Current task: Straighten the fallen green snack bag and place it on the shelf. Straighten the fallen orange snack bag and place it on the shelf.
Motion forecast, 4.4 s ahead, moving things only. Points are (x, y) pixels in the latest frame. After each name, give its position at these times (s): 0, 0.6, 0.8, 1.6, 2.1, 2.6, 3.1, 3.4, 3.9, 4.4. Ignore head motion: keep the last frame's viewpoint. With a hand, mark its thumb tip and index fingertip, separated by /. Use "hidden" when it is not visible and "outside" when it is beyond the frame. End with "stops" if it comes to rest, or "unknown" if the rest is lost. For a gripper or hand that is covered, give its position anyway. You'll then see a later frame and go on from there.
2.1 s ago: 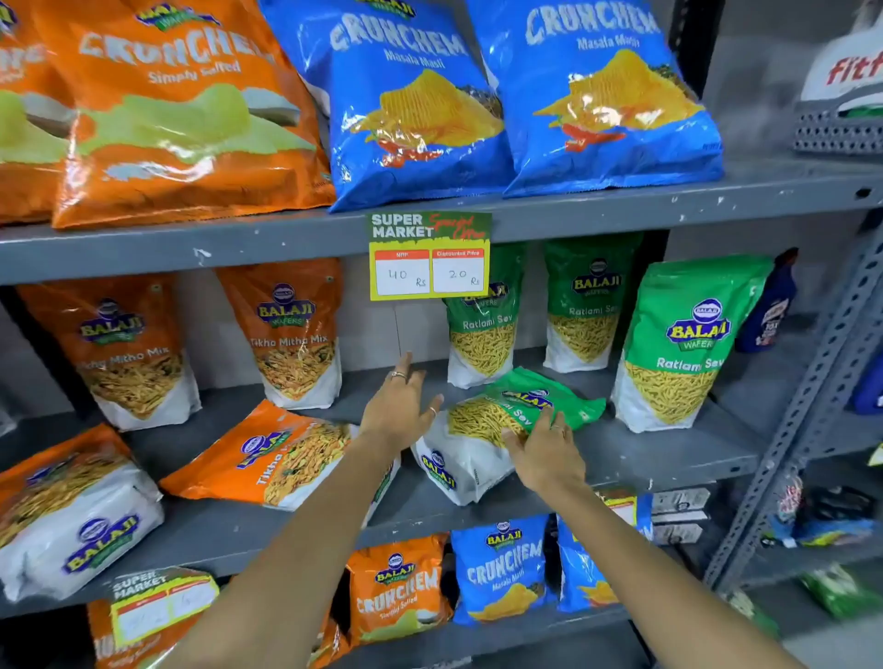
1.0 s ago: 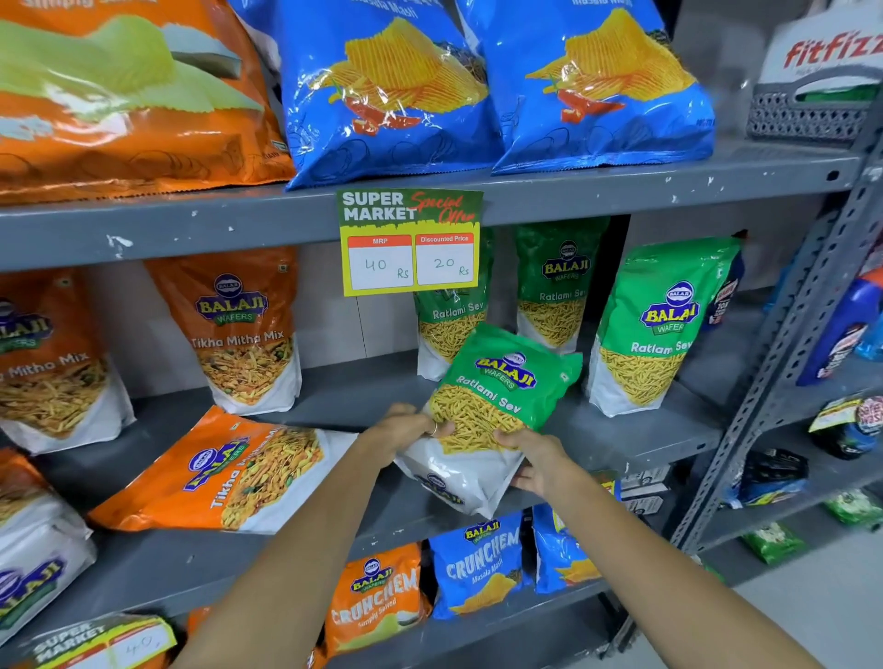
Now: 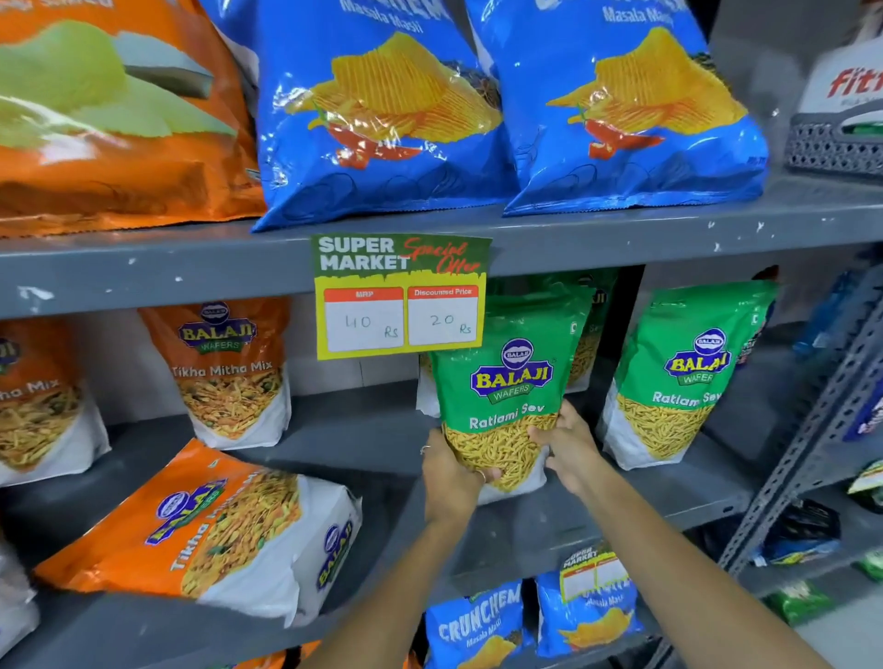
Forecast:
orange Tikha Mitha Mix snack bag: (221, 535) (221, 535) (221, 535) (225, 535) (220, 530) (191, 490) (228, 449) (210, 459) stops
orange Tikha Mitha Mix snack bag: (14, 600) (14, 600) (14, 600) (14, 600) (14, 600) (14, 600) (14, 600) (14, 600) (14, 600) outside
left hand: (504, 476)/(462, 440) (433, 459)/(411, 424) (357, 457)/(340, 429) (224, 553)/(147, 595) (236, 579)/(201, 558) (182, 555)/(152, 524) (185, 508)/(179, 464) (133, 498)/(132, 473) outside outside
right hand: (527, 436)/(532, 405) (527, 440)/(528, 418) (463, 454)/(452, 439) (293, 485)/(319, 502) (298, 529)/(322, 520) (266, 560)/(287, 517) (266, 526)/(296, 487) (262, 508)/(288, 464) (113, 549)/(108, 531) outside

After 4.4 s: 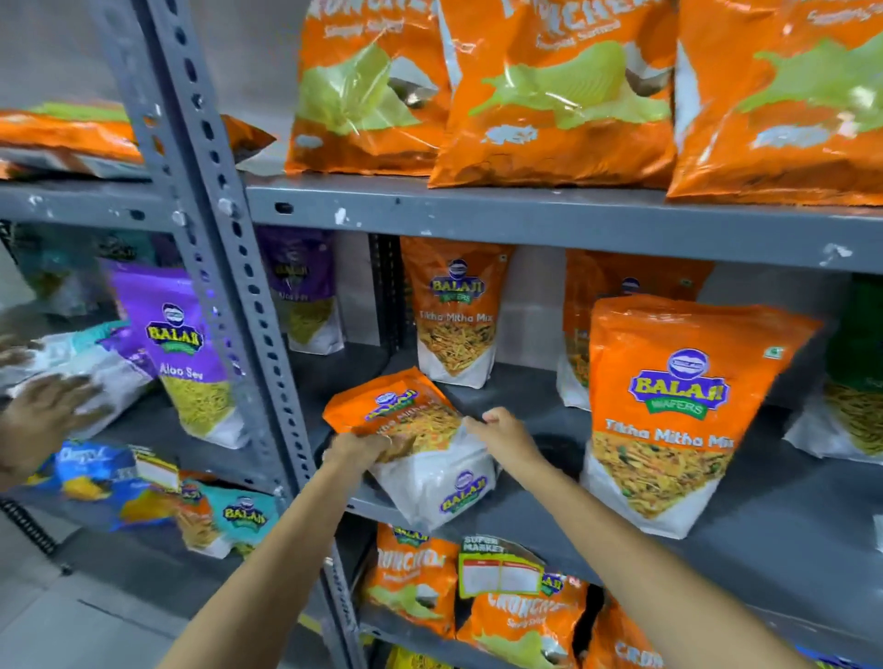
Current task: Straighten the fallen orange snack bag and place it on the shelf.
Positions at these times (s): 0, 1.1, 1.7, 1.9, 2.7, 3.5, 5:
orange Tikha Mitha Mix snack bag: (676, 414) (676, 414) (676, 414) (676, 414) (676, 414) (676, 414) (635, 400)
orange Tikha Mitha Mix snack bag: (414, 448) (441, 378) (447, 380) (446, 377) (439, 373) (413, 372) (413, 372)
left hand: (397, 440)/(381, 440) (400, 378)/(397, 374) (387, 304)/(379, 298) (362, 269)/(354, 262) (388, 406)/(397, 400) (495, 415)/(497, 416) (594, 346)/(586, 333)
right hand: (463, 418)/(471, 430) (460, 438)/(470, 417) (444, 447)/(474, 411) (444, 449)/(472, 419) (435, 444)/(461, 415) (654, 449)/(665, 444) (614, 499)/(650, 462)

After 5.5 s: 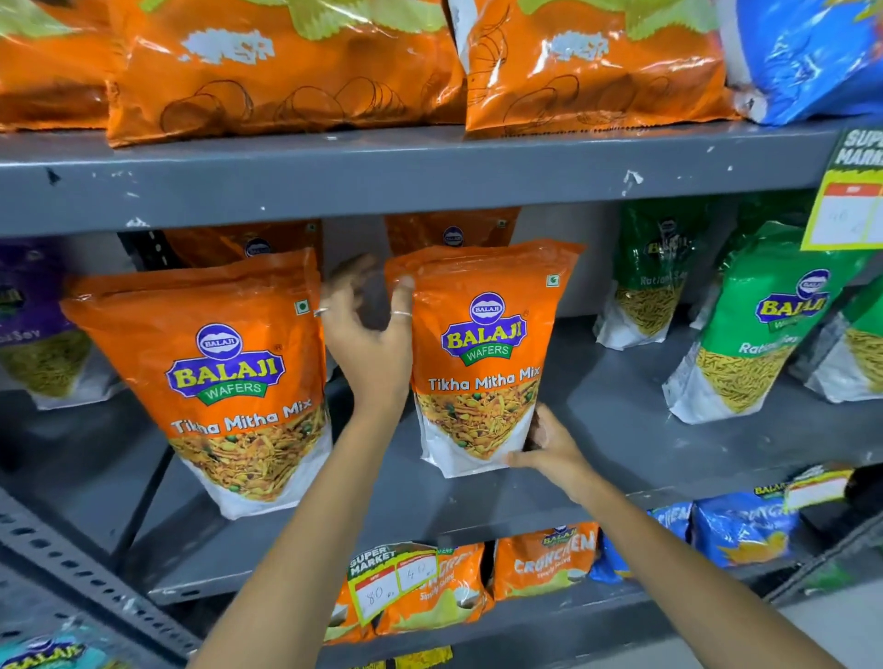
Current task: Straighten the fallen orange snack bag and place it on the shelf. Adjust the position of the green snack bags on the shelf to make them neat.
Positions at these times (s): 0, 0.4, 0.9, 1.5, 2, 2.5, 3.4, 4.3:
green Ratlami Sev snack bag: (756, 324) (756, 324) (756, 324) (715, 328) (733, 330) (744, 327) (751, 324) (751, 324)
green Ratlami Sev snack bag: (848, 352) (848, 352) (848, 352) (848, 352) (848, 352) (848, 352) (848, 352) outside
left hand: (401, 278)/(374, 263) (513, 319)/(510, 311) (685, 346)/(677, 334) (681, 406)/(666, 386) (752, 354)/(716, 321) (753, 287)/(693, 263) (801, 367)/(793, 347) (839, 391)/(791, 357)
right hand: (500, 461)/(508, 412) (671, 433)/(670, 418) (768, 394)/(774, 381) (736, 417)/(746, 392) (718, 415)/(719, 378) (715, 415)/(715, 381) outside (876, 398)/(876, 367)

